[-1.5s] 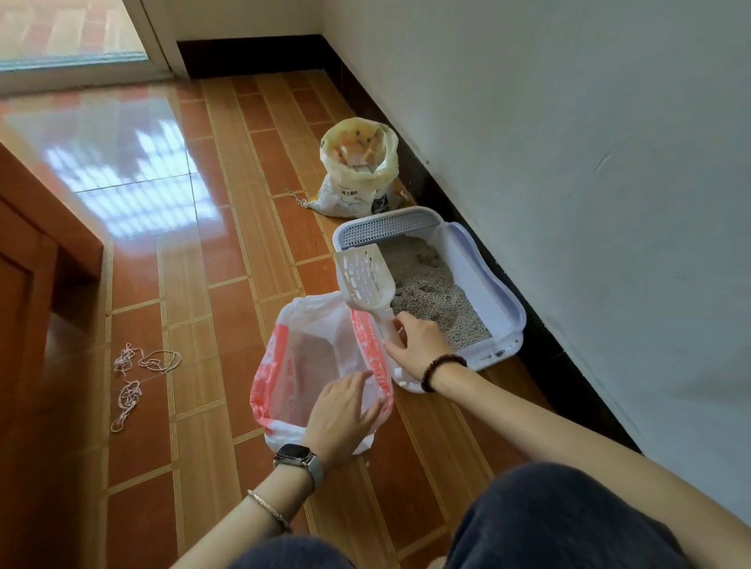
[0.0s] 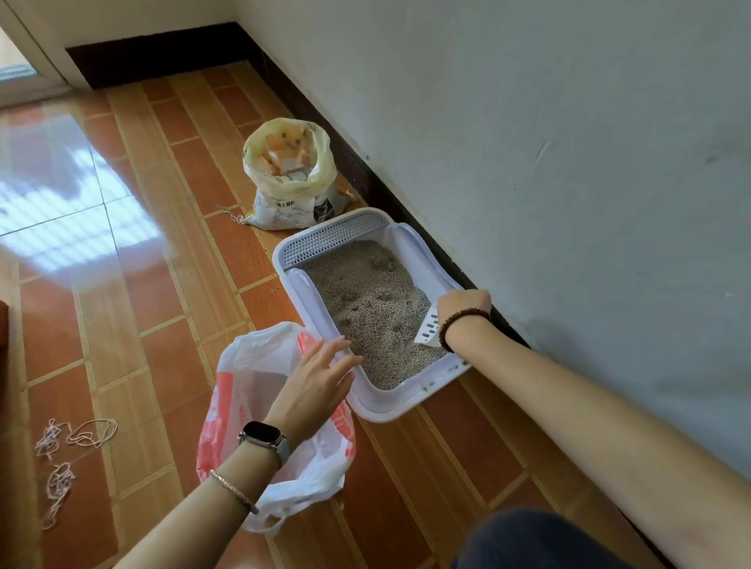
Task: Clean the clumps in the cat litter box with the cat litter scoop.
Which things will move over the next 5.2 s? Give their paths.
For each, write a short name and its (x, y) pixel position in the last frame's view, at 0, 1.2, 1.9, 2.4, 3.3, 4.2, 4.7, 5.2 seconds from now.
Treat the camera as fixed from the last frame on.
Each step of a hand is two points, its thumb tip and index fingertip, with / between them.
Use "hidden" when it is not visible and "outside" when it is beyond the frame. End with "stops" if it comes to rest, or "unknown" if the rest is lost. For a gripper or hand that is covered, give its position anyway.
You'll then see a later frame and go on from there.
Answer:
white slotted litter scoop: (431, 327) (372, 310) (388, 285) (394, 286) (397, 295) (283, 363) (287, 399) (281, 400)
left hand: (351, 370)/(355, 361) (344, 357)/(353, 354) (343, 357)/(350, 355) (344, 362)/(352, 355) (345, 364)/(353, 354) (228, 463)/(222, 437) (235, 459)/(229, 437) (229, 469)/(228, 434)
right hand: (458, 309)/(453, 320) (396, 326)/(403, 325) (417, 317)/(423, 313) (424, 318)/(430, 314) (428, 326)/(433, 320) (332, 385)/(337, 374) (343, 388)/(339, 379) (343, 395)/(344, 404)

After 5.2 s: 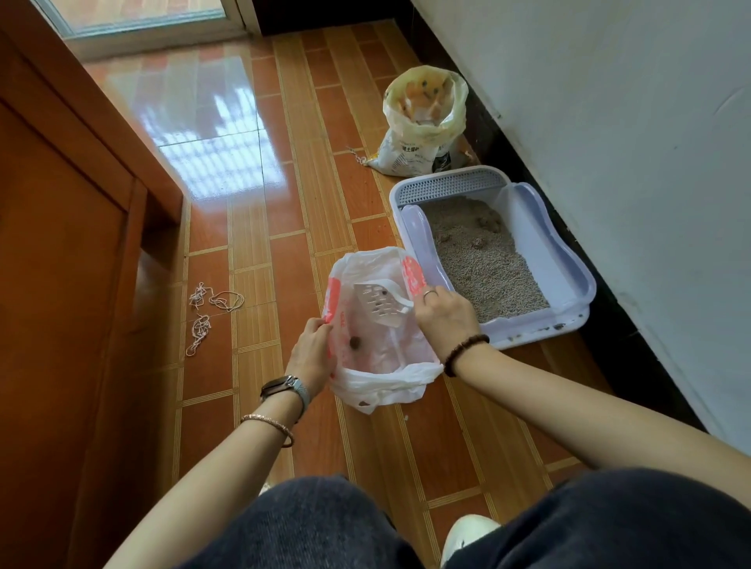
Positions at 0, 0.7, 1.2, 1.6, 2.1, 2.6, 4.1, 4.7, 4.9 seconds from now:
white slotted litter scoop: (385, 303) (433, 229) (497, 254) (498, 264) (486, 240) (485, 227) (513, 245) (478, 233) (428, 241)
left hand: (325, 353)/(329, 327) (377, 287)/(384, 268) (464, 296)/(466, 282) (459, 289)/(464, 288) (462, 284)/(457, 279) (463, 286)/(456, 281) (459, 295)/(458, 280) (409, 305)/(414, 284) (359, 326)/(366, 313)
right hand: (440, 313)/(437, 323) (459, 268)/(461, 281) (521, 277)/(526, 289) (526, 277)/(522, 280) (502, 255)/(505, 258) (495, 245)/(501, 249) (536, 278)/(541, 282) (506, 273)/(507, 275) (460, 279)/(461, 278)

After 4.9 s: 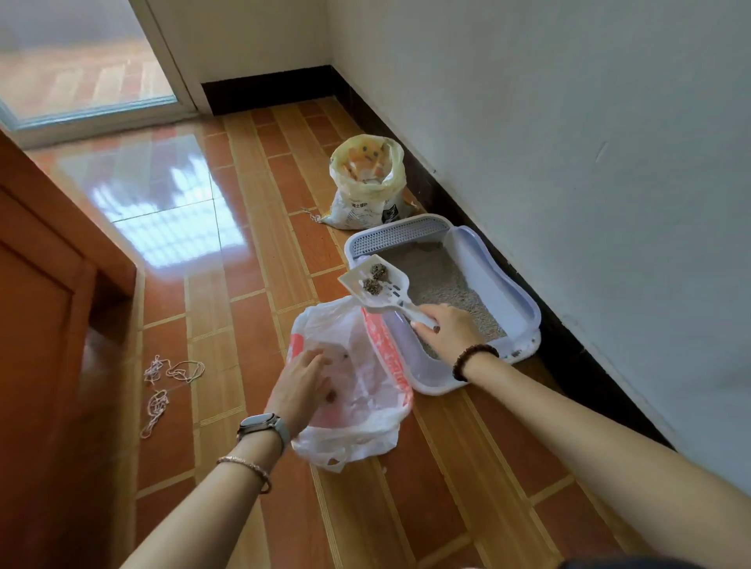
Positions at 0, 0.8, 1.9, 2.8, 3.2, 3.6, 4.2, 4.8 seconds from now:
white slotted litter scoop: (380, 287) (352, 363) (423, 274) (418, 313) (404, 297) (397, 282) (400, 273) (430, 277)
left hand: (324, 379)/(330, 364) (300, 411)/(295, 379) (378, 355)/(377, 335) (430, 352)/(419, 336) (428, 344)/(416, 330) (422, 343)/(417, 325) stops
right hand: (415, 319)/(416, 318) (415, 383)/(407, 372) (452, 293)/(459, 301) (439, 319)/(444, 322) (416, 304)/(421, 308) (406, 294)/(414, 298) (418, 293)/(422, 295) (455, 303)/(458, 306)

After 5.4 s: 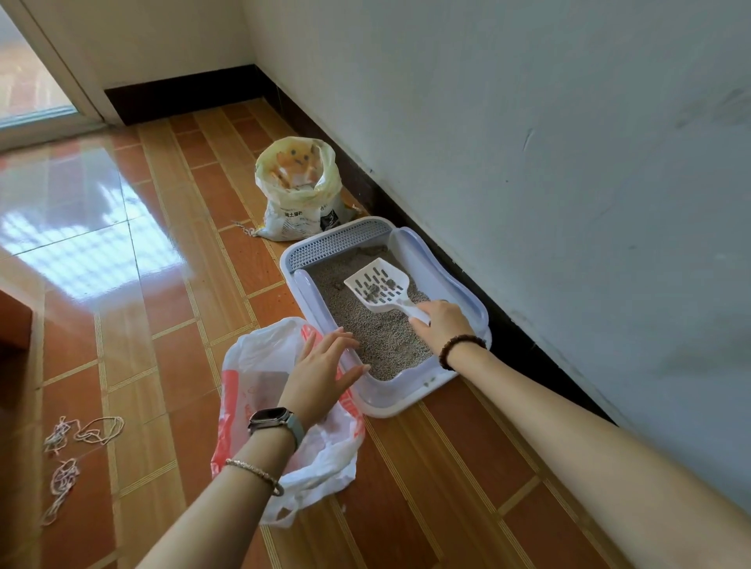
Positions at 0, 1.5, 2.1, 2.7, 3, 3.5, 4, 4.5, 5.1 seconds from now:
white slotted litter scoop: (383, 289) (333, 307) (286, 388) (278, 392) (280, 384) (286, 350) (408, 303) (398, 330) (365, 291)
left hand: (368, 365)/(358, 344) (282, 396)/(282, 372) (228, 462)/(231, 439) (231, 454)/(229, 429) (232, 454)/(229, 430) (235, 427)/(229, 409) (358, 362)/(361, 346) (363, 350)/(355, 338) (350, 334)/(348, 327)
right hand: (412, 315)/(415, 317) (375, 335)/(381, 339) (350, 391)/(343, 378) (335, 376)/(333, 383) (343, 371)/(333, 370) (326, 371)/(331, 364) (439, 320)/(449, 324) (429, 320)/(431, 325) (394, 297)/(397, 299)

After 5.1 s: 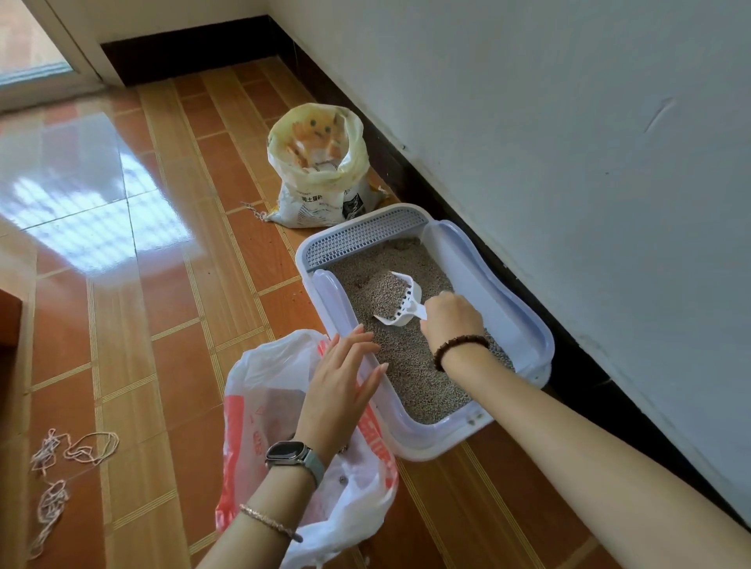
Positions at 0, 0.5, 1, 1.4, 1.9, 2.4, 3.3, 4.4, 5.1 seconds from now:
white slotted litter scoop: (398, 300) (384, 295) (364, 273) (380, 280) (419, 296) (442, 305) (446, 315) (300, 419) (304, 419)
left hand: (383, 362)/(379, 350) (381, 357)/(377, 349) (382, 358)/(378, 351) (381, 360)/(379, 352) (382, 372)/(385, 365) (389, 383)/(388, 365) (389, 382)/(388, 363) (234, 501)/(235, 464) (239, 499)/(236, 457)
right hand: (433, 309)/(436, 311) (408, 305)/(416, 305) (381, 294)/(392, 291) (404, 308)/(414, 304) (455, 328)/(459, 329) (477, 343)/(480, 341) (487, 353)/(491, 355) (361, 446)/(362, 420) (381, 421)/(371, 423)

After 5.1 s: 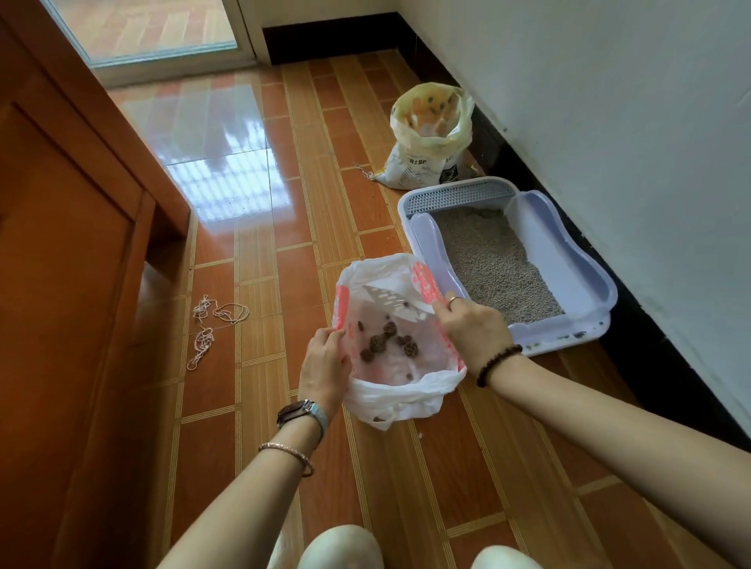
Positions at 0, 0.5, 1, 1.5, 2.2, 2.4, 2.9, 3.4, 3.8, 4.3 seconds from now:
white slotted litter scoop: (400, 304) (416, 268) (527, 247) (516, 256) (492, 226) (489, 221) (482, 217) (485, 220) (502, 231) (504, 275)
left hand: (339, 357)/(340, 330) (349, 331)/(350, 312) (459, 304)/(464, 288) (466, 285)/(464, 282) (463, 270)/(454, 269) (464, 271)/(456, 271) (465, 270)/(456, 270) (464, 272)/(455, 271) (460, 274)/(456, 276) (460, 276)/(457, 278)
right hand: (459, 316)/(450, 318) (446, 296)/(455, 300) (554, 274)/(561, 293) (539, 269)/(540, 268) (511, 238)/(514, 241) (506, 235)/(508, 238) (494, 236)/(499, 242) (499, 243)/(501, 251) (521, 259)/(522, 266) (541, 282)/(554, 289)

